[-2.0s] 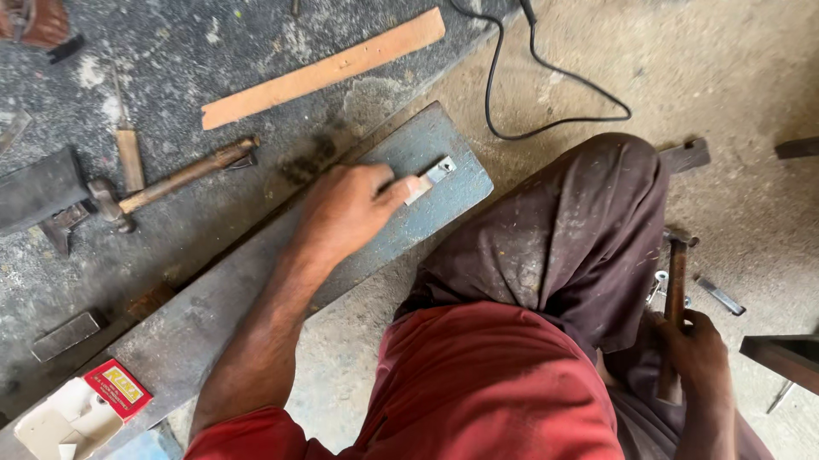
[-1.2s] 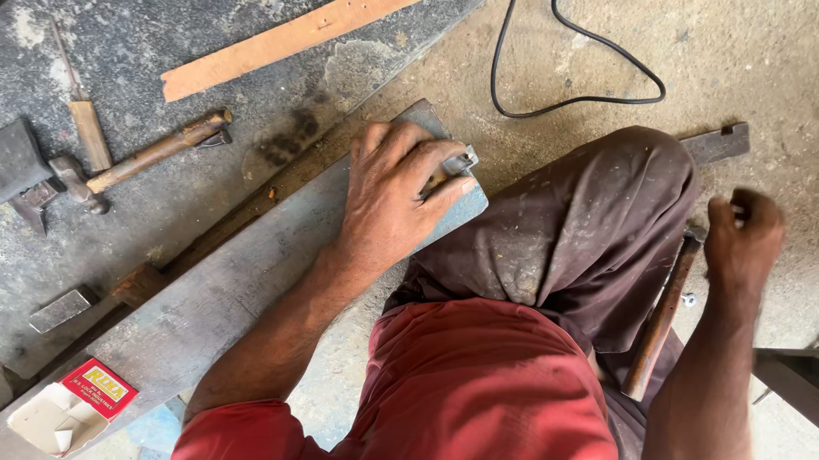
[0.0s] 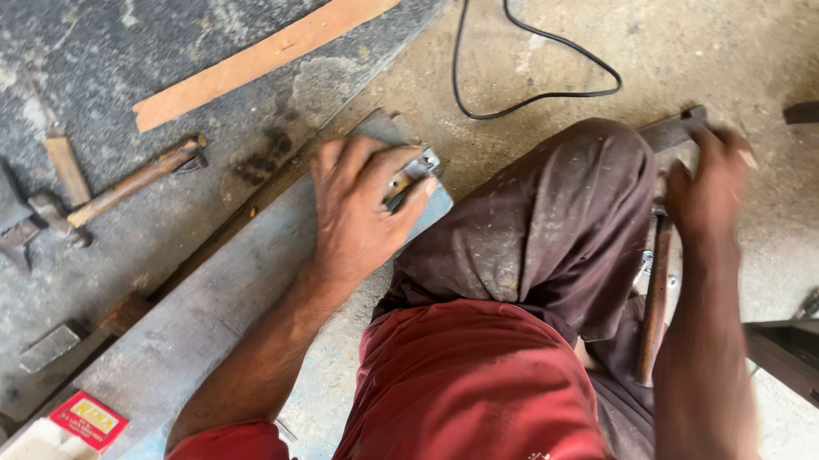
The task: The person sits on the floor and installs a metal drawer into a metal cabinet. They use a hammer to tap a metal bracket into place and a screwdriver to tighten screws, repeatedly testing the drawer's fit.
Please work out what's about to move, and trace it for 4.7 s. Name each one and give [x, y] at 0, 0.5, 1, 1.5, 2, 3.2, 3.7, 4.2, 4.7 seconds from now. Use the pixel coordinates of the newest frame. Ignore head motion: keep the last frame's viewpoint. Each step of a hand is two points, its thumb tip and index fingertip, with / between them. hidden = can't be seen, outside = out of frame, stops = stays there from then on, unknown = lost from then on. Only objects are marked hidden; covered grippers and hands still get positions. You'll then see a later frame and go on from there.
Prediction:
ball-peen hammer with reddish handle: [657, 291] [657, 291] [657, 291] [657, 291] hidden [662, 252] [655, 225] [518, 171] [514, 172]
flat dark steel bar with a hole: [665, 133] [691, 129] [724, 124] [358, 233] [400, 264] stops
left hand: [428, 181]/[415, 152] [344, 143]/[345, 120] [329, 135]/[333, 102] [263, 208]/[256, 179] [418, 194]/[390, 162] [438, 187]/[406, 158] [422, 180]/[408, 172] [415, 187]/[400, 181] [413, 189]/[396, 184]
right hand: [682, 176]/[689, 141] [644, 157]/[636, 115] [700, 123]/[735, 115] [358, 261]/[385, 218] [635, 214]/[657, 217] [641, 274]/[658, 269] [635, 259]/[669, 219] [525, 232]/[538, 178] [528, 229]/[533, 181]

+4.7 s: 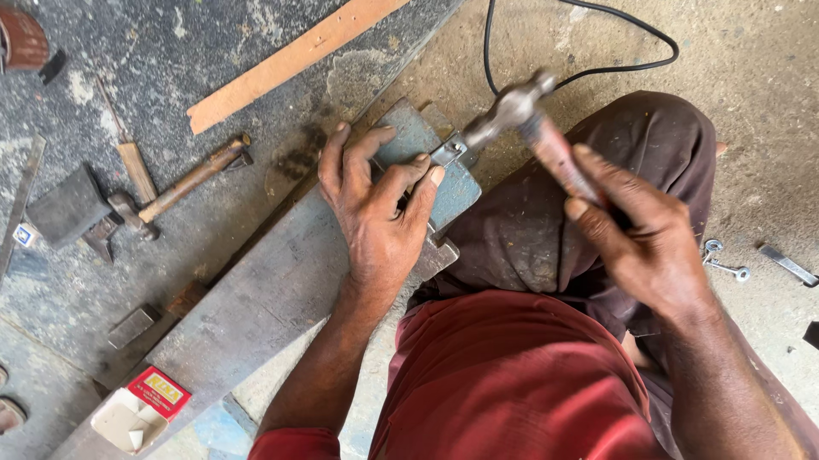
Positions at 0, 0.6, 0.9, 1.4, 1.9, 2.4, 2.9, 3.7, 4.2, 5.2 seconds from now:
ball-peen hammer with reddish handle: [553, 153] [565, 143] [557, 143] [540, 149] [606, 124] [548, 150] [530, 155] [557, 136] [574, 136] [765, 150]
small silver metal bracket: [443, 155] [442, 154] [443, 153] [441, 157] [442, 152] [441, 154] [436, 156] [441, 149] [441, 145] [369, 116]
left hand: [444, 176]/[427, 171] [442, 175]/[425, 171] [441, 175]/[425, 171] [439, 173]/[423, 171] [439, 174]/[423, 172] [435, 174]/[419, 171] [433, 176]/[416, 172] [437, 169]/[421, 168] [443, 162]/[426, 161] [371, 113]/[349, 95]
right hand: [569, 214]/[574, 162] [584, 204]/[586, 154] [582, 201]/[581, 156] [583, 201]/[586, 149] [595, 186]/[605, 134] [567, 201]/[577, 150] [556, 211]/[563, 158] [579, 189]/[586, 144] [583, 190]/[605, 137] [713, 181]/[737, 148]

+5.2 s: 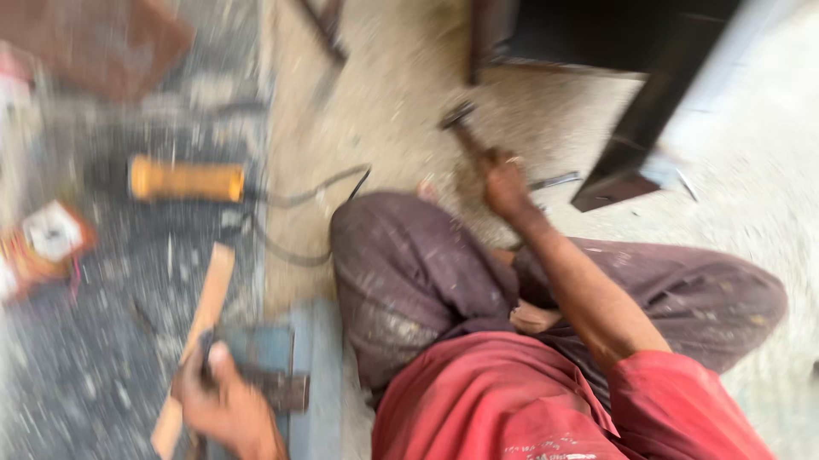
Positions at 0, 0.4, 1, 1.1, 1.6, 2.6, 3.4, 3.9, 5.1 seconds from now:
ball-peen hammer with reddish handle: [479, 151] [501, 152] stops
small silver metal bracket: [205, 348] [402, 162] [655, 27] [685, 30] hidden hidden hidden hidden hidden
steel cabinet door (drawer front): [646, 109] [646, 109] [685, 135] [699, 150] [718, 167] [733, 168] [747, 164] [741, 176] [734, 183]
left hand: [221, 343]/[204, 345] [414, 181]/[400, 165] [659, 31]/[662, 9] [684, 38]/[688, 17] [739, 13]/outside [761, 25]/outside outside outside outside
right hand: [491, 180]/[478, 158] [566, 238]/[639, 214] [630, 213]/[713, 182] [652, 230]/[733, 203] [674, 249]/[762, 221] [684, 251]/[767, 215] [692, 240]/[753, 202] [684, 249]/[761, 225] [672, 264]/[738, 243]

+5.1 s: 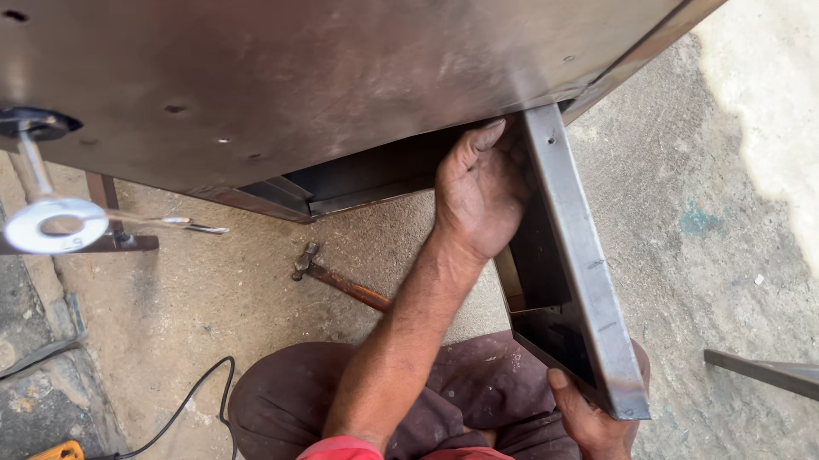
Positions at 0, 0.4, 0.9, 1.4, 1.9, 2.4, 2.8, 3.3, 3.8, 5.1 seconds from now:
steel cabinet door (drawer front): [571, 268] [538, 272] [460, 244] [405, 186] [393, 185] [386, 174] [382, 171] [395, 163] [387, 164] [398, 164]
left hand: [492, 125]/[520, 118] [503, 139]/[514, 116] [271, 261]/[302, 229] [317, 298]/[328, 291] [302, 244]/[320, 238] [284, 217]/[302, 213] [281, 222]/[290, 216] [314, 217]/[312, 199] [355, 207]/[339, 181] [321, 227]/[311, 209]
right hand: [552, 377]/[595, 334] [539, 394]/[561, 334] [520, 356]/[521, 316] [503, 346]/[506, 314] [499, 349]/[504, 316] [496, 353]/[502, 318] [505, 309]/[510, 281] [526, 304]/[534, 277] [513, 309]/[518, 284] [506, 313]/[513, 287]

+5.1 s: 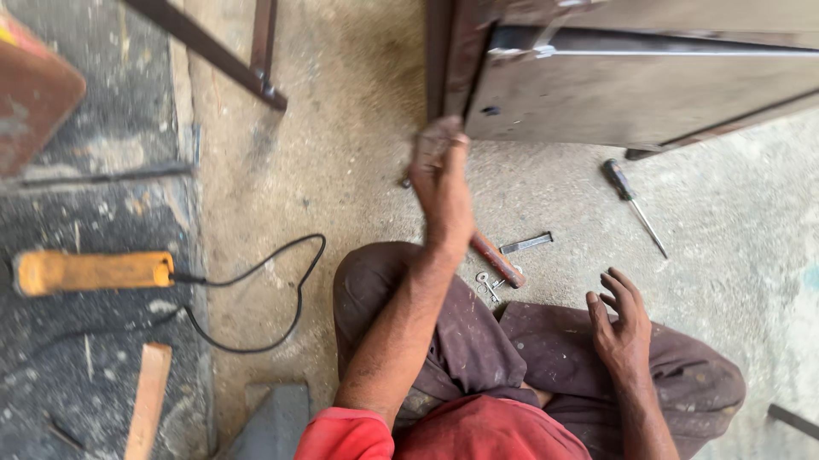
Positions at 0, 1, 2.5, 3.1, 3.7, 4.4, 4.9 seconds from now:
steel cabinet door (drawer front): [621, 89] [724, 214] [653, 262] [803, 238] [803, 238] [805, 240] outside
small screw: hidden hidden [622, 283] hidden hidden outside hidden
left hand: [465, 141]/[461, 120] [530, 292]/[514, 255] [525, 314]/[527, 282] [584, 343]/[610, 312] [636, 270]/[653, 252] [737, 92]/[760, 76] [750, 88]/[769, 74]
right hand: [590, 296]/[605, 273] [576, 295]/[589, 276] [588, 284]/[589, 276] [578, 287]/[576, 283] [772, 245]/[753, 243] outside [816, 104]/[812, 96]

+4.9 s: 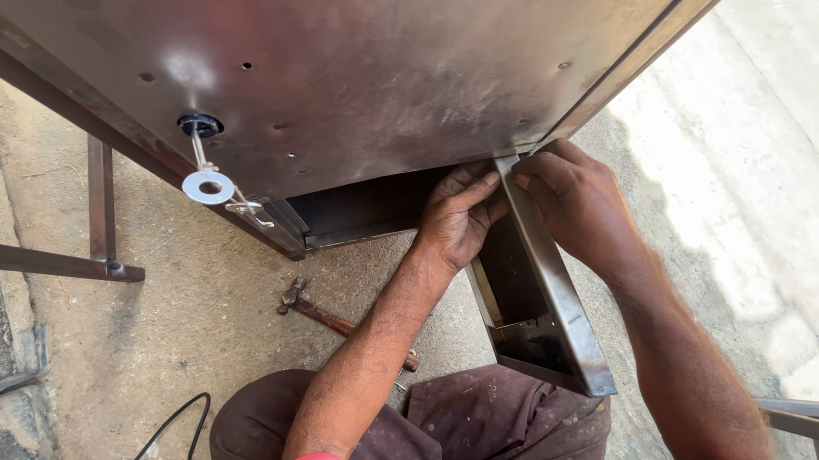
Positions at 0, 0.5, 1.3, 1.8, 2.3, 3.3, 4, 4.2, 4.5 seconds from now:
steel cabinet door (drawer front): [540, 281] [547, 285] [541, 287] [531, 270] [523, 259] [506, 211] [522, 278] [526, 288] [524, 285]
left hand: [489, 174]/[495, 162] [493, 170]/[498, 161] [494, 164]/[497, 152] [495, 160]/[497, 149] [495, 154]/[499, 144] [483, 126]/[484, 116] [465, 137]/[469, 130] [463, 139]/[468, 132] [459, 142]/[465, 133]
right hand: [519, 180]/[517, 174] [520, 184]/[523, 175] [512, 175]/[530, 165] [509, 169]/[529, 161] [511, 171]/[522, 152] [507, 143]/[515, 128] [490, 147]/[502, 137] [484, 154]/[500, 150] [483, 157]/[501, 156]

